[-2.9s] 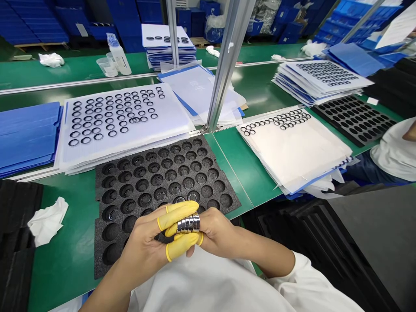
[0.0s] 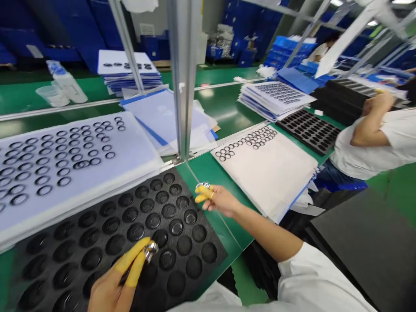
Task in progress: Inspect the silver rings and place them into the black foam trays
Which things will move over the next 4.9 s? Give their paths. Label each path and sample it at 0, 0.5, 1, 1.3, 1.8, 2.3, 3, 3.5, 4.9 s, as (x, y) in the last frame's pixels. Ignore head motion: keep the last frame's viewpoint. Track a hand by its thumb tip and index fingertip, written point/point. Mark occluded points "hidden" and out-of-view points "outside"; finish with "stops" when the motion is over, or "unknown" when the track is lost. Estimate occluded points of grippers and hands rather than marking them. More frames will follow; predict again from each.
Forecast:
stack of silver rings: (151, 250) (135, 273) (145, 278) (146, 284) (145, 299) outside outside outside outside
left hand: (139, 262)/(144, 237) (120, 285)/(133, 261) (122, 297)/(138, 269) (123, 309)/(136, 270) outside/(126, 285) outside/(134, 292) outside/(134, 302) outside outside
right hand: (195, 183)/(193, 193) (137, 276)/(147, 270) outside/(138, 298) outside (148, 266)/outside outside outside outside outside

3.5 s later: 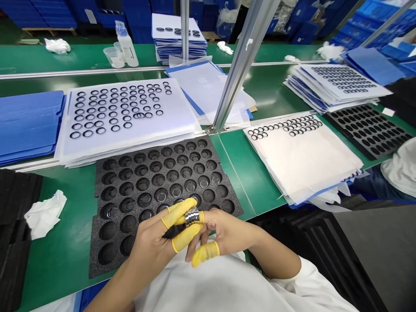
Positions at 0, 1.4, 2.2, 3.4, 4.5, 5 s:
stack of silver rings: (192, 217) (196, 223) (190, 218) (193, 227) (187, 222) (189, 230)
left hand: (191, 224)/(197, 200) (185, 235)/(196, 222) (190, 233)/(193, 209) (189, 234)/(195, 209) (191, 234)/(188, 201) (188, 233)/(190, 210)
right hand: (199, 270)/(175, 245) (191, 234)/(178, 247) (191, 237)/(187, 252) (189, 242)/(176, 253) (187, 225)/(185, 235) (185, 233)/(174, 249)

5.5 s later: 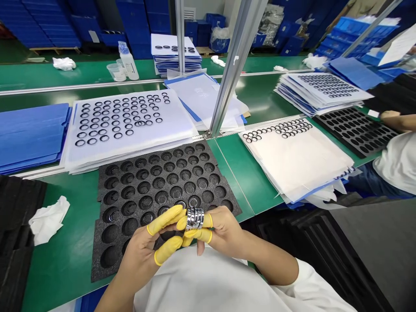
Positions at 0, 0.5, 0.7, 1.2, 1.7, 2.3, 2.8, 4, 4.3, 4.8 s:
stack of silver rings: (194, 218) (190, 226) (188, 223) (191, 225) (196, 221) (193, 222) (195, 217) (197, 204) (214, 201) (210, 198)
silver ring: hidden hidden hidden hidden (182, 228) (182, 230) (171, 221) (170, 214) (133, 220) (130, 222)
left hand: (174, 236)/(178, 211) (174, 233)/(178, 209) (174, 236)/(173, 206) (175, 238)/(181, 218) (172, 232)/(180, 217) (171, 233)/(173, 223) (168, 229)/(167, 221) (167, 222)/(172, 221) (134, 230)/(133, 224) (124, 233)/(129, 236)
right hand: (190, 236)/(180, 241) (192, 229)/(195, 239) (190, 241)/(192, 251) (188, 242)/(179, 250) (187, 236)/(183, 249) (188, 239)/(183, 231) (198, 215)/(196, 224) (199, 209)/(199, 210) (213, 205)/(210, 201) (212, 200)/(207, 197)

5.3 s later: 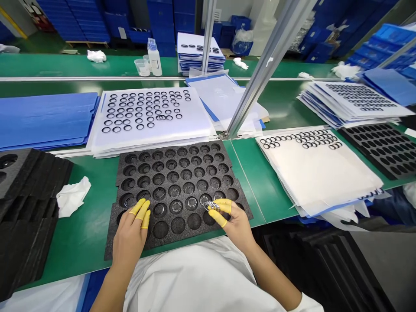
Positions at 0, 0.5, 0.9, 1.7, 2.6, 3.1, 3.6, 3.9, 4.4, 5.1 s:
stack of silver rings: (212, 205) (194, 221) (196, 219) (196, 224) (203, 216) (216, 206) hidden hidden hidden hidden
silver ring: hidden hidden hidden (189, 221) (125, 227) (125, 220) (125, 219) (128, 215) stops
silver ring: hidden hidden hidden hidden hidden hidden hidden (226, 201) (198, 218) (157, 204)
left hand: (147, 215)/(151, 206) (172, 225)/(178, 219) (183, 225)/(186, 228) (184, 226)/(186, 229) (115, 236)/(116, 242) (116, 232)/(116, 237) (124, 230)/(121, 229) (161, 234)/(165, 223) (195, 221)/(193, 228) (156, 214)/(157, 208)
right hand: (208, 210)/(207, 207) (193, 225)/(196, 222) (202, 217)/(199, 227) (201, 229)/(197, 232) (210, 216)/(207, 225) (216, 210)/(213, 208) (236, 197)/(233, 197) (222, 200)/(219, 200) (204, 215)/(201, 227) (207, 204)/(201, 205)

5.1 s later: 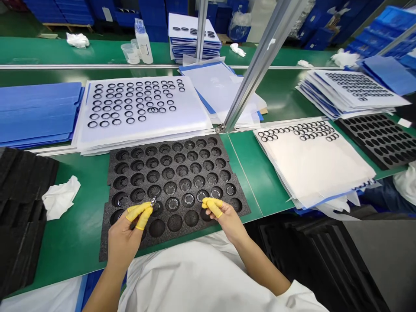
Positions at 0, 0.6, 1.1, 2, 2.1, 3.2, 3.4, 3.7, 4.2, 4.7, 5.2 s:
bunch of silver rings: hidden hidden hidden hidden hidden (159, 123) (166, 139) (169, 163) (186, 190) (189, 195) (190, 193)
left hand: (152, 212)/(153, 206) (168, 207)/(174, 202) (108, 128)/(108, 127) (116, 126)/(112, 122) (121, 127)/(119, 123) (131, 117)/(130, 117) (139, 128)/(147, 136) (159, 163)/(164, 170) (179, 193)/(184, 198) (183, 196)/(186, 200) (184, 193)/(186, 201)
right hand: (204, 201)/(198, 201) (205, 208)/(202, 205) (204, 168)/(201, 168) (153, 118)/(153, 120) (153, 118)/(154, 120) (159, 118)/(164, 131) (169, 132)/(174, 148) (177, 158)/(175, 170) (186, 192)/(187, 203) (196, 196)/(195, 207) (196, 193)/(195, 203)

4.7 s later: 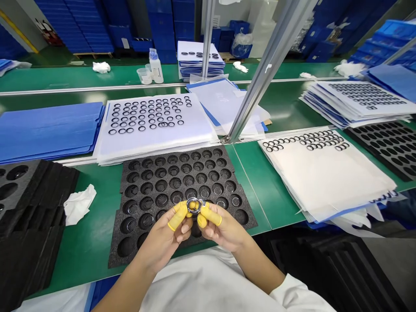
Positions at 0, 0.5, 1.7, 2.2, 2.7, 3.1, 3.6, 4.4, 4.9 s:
bunch of silver rings: (194, 205) (195, 203) (197, 215) (198, 223) (200, 227) (197, 225) (194, 228) (195, 227) (197, 223)
left hand: (189, 206)/(191, 210) (189, 203)/(191, 211) (191, 224)/(186, 202) (192, 233)/(188, 206) (195, 242)/(193, 213) (190, 235)/(187, 209) (188, 233)/(185, 212) (193, 241)/(179, 213) (196, 240)/(183, 207)
right hand: (201, 206)/(200, 217) (201, 204)/(200, 213) (188, 227)/(189, 224) (200, 239)/(190, 244) (207, 235)/(182, 246) (199, 235)/(181, 238) (196, 240)/(187, 247) (200, 240)/(193, 246) (197, 240)/(186, 239)

